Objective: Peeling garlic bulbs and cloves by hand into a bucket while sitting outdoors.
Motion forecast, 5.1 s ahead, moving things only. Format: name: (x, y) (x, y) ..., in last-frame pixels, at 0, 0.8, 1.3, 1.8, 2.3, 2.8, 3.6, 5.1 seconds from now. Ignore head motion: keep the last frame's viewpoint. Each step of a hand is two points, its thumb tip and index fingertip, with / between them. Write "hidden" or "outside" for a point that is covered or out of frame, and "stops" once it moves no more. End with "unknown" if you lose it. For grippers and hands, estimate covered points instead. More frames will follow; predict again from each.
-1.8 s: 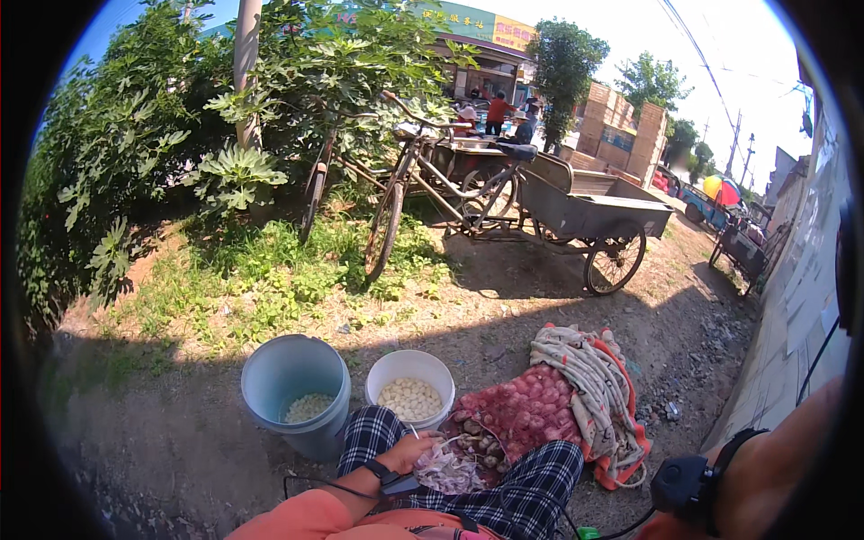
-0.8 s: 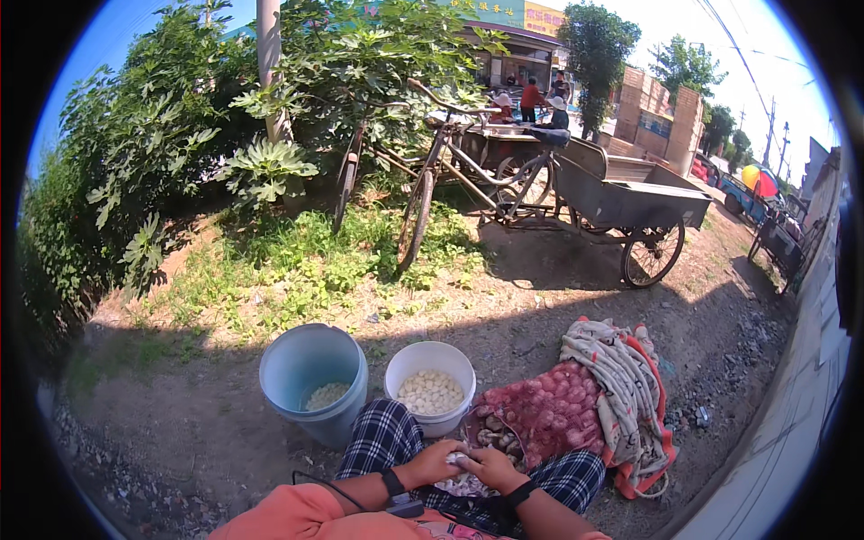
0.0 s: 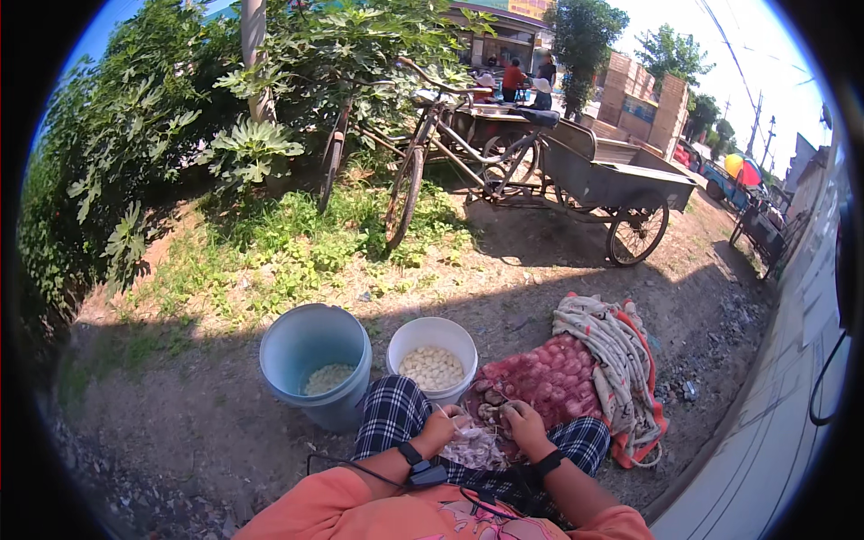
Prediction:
garlic bulb with stem: (455, 421) (474, 435) (475, 437) (464, 432) (469, 432) (473, 438) (480, 434) (479, 428)
left hand: (470, 421)/(468, 416) (474, 440)/(473, 433) (475, 445)/(472, 438) (475, 431)/(477, 430) (473, 445)/(473, 429) (472, 448)/(475, 432) (479, 439)/(478, 432) (479, 432)/(489, 425)
right hand: (504, 410)/(499, 410) (478, 438)/(477, 442) (477, 443)/(477, 441) (485, 436)/(481, 437) (479, 436)/(477, 436) (480, 441)/(480, 444) (490, 432)/(486, 428) (496, 425)/(487, 427)

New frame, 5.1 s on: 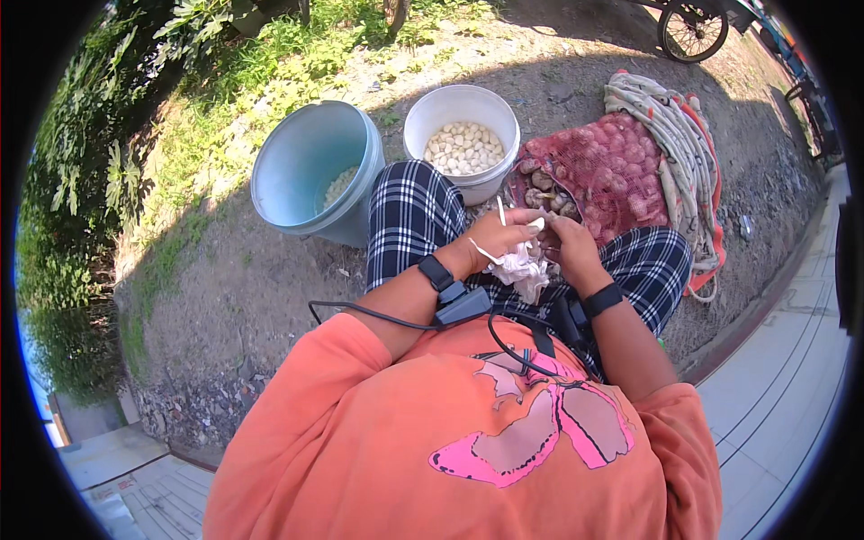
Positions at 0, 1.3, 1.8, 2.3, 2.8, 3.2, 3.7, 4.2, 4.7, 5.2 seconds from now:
garlic bulb with stem: (532, 225) (525, 235) (525, 238) (525, 224) (508, 218) (535, 224) (514, 232) (521, 236) (507, 228) (517, 231)
left hand: (532, 231)/(544, 221) (531, 245)/(529, 227) (535, 262)/(536, 239) (534, 235)/(533, 219) (521, 228)/(522, 208) (534, 233)/(539, 212) (519, 239)/(525, 222) (520, 245)/(526, 228) (517, 214)/(521, 217) (523, 244)/(520, 220)
right hand: (554, 222)/(542, 224) (532, 236)/(532, 244) (543, 242)/(538, 260) (543, 234)/(532, 237) (574, 208)/(558, 217) (549, 213)/(540, 220) (526, 237)/(526, 238) stops

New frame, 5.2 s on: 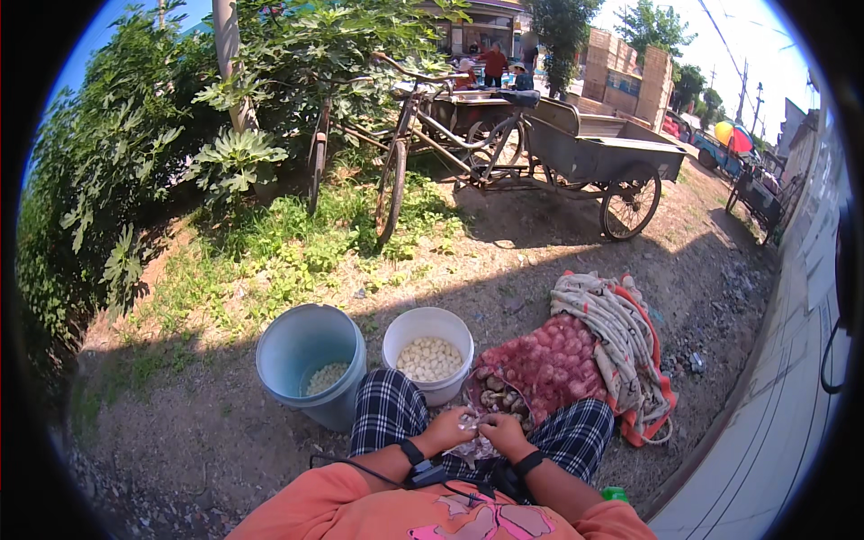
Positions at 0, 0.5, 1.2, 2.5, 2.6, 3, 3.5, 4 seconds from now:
garlic bulb with stem: (468, 423) (472, 419) (477, 417) (473, 417) (474, 417) (473, 416) (475, 418) (462, 406)
left hand: (474, 432)/(471, 414) (476, 426)/(475, 416) (477, 424)/(477, 414) (477, 425)/(474, 420) (478, 426)/(474, 418) (477, 424)/(475, 418) (479, 429)/(479, 414) (472, 413)/(467, 399)

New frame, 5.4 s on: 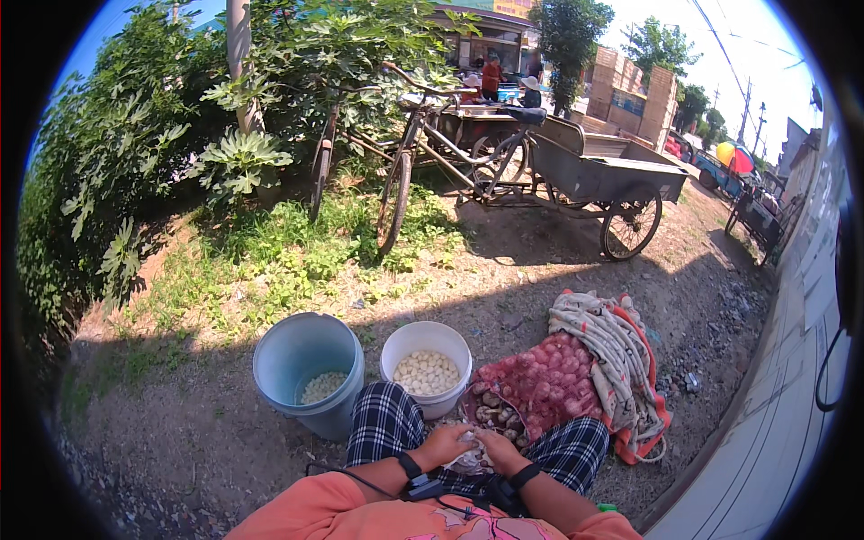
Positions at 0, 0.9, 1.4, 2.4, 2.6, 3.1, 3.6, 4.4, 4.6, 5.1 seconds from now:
left hand: (476, 445)/(473, 428) (474, 446)/(467, 427) (477, 450)/(471, 432) (471, 440)/(464, 427) (469, 438)/(462, 425) (470, 438)/(470, 425) (469, 435)/(471, 422) (471, 448)/(476, 434) (474, 449)/(476, 436) (466, 426)/(470, 432)
right hand: (477, 433)/(471, 433) (485, 429)/(479, 432) (473, 435)/(467, 435) (478, 431)/(475, 430) (474, 434)/(471, 427) (489, 424)/(475, 429) (503, 416)/(489, 422) (475, 444)/(477, 444) (476, 444)/(478, 442) (485, 437)/(484, 436)

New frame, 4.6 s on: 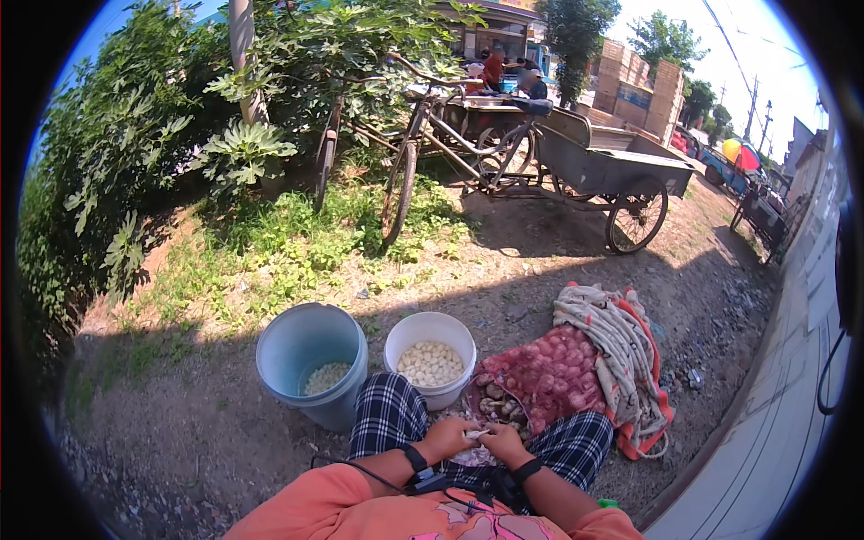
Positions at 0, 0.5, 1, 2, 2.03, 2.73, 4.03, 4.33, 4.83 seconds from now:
left hand: (477, 442)/(480, 428) (469, 418)/(473, 425) (476, 437)/(467, 430) (479, 429)/(485, 419) (479, 429)/(484, 419) (481, 436)/(486, 420) (470, 433)/(469, 418) (479, 439)/(476, 423) (477, 431)/(467, 410)
right hand: (480, 437)/(481, 435) (488, 430)/(487, 428) (481, 432)/(481, 428) (495, 419)/(489, 423) (495, 419)/(490, 423) (494, 413)/(475, 424) (484, 416)/(477, 419) (485, 421)/(476, 424) (476, 417)/(473, 419)

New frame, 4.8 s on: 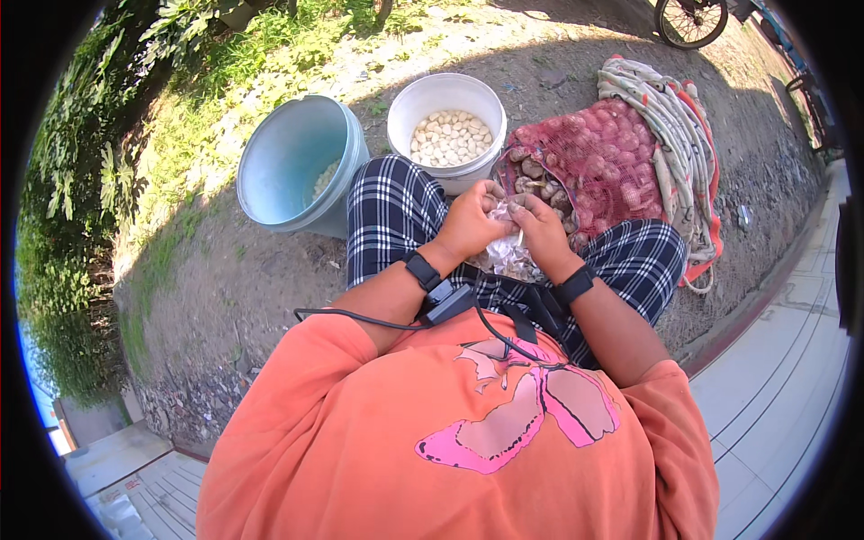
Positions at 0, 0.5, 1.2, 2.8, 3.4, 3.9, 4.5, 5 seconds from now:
left hand: (515, 228)/(501, 198) (506, 217)/(499, 200) (511, 231)/(511, 214) (502, 237)/(501, 217) (513, 228)/(513, 212) (508, 221)/(502, 210) (512, 222)/(507, 209) (511, 218)/(510, 215)
right hand: (514, 209)/(509, 211) (548, 187)/(542, 210) (520, 211)/(514, 222) (506, 226)/(508, 223) (524, 214)/(524, 215) (522, 211)/(520, 212) (520, 212)/(517, 211) (515, 211)/(509, 210)

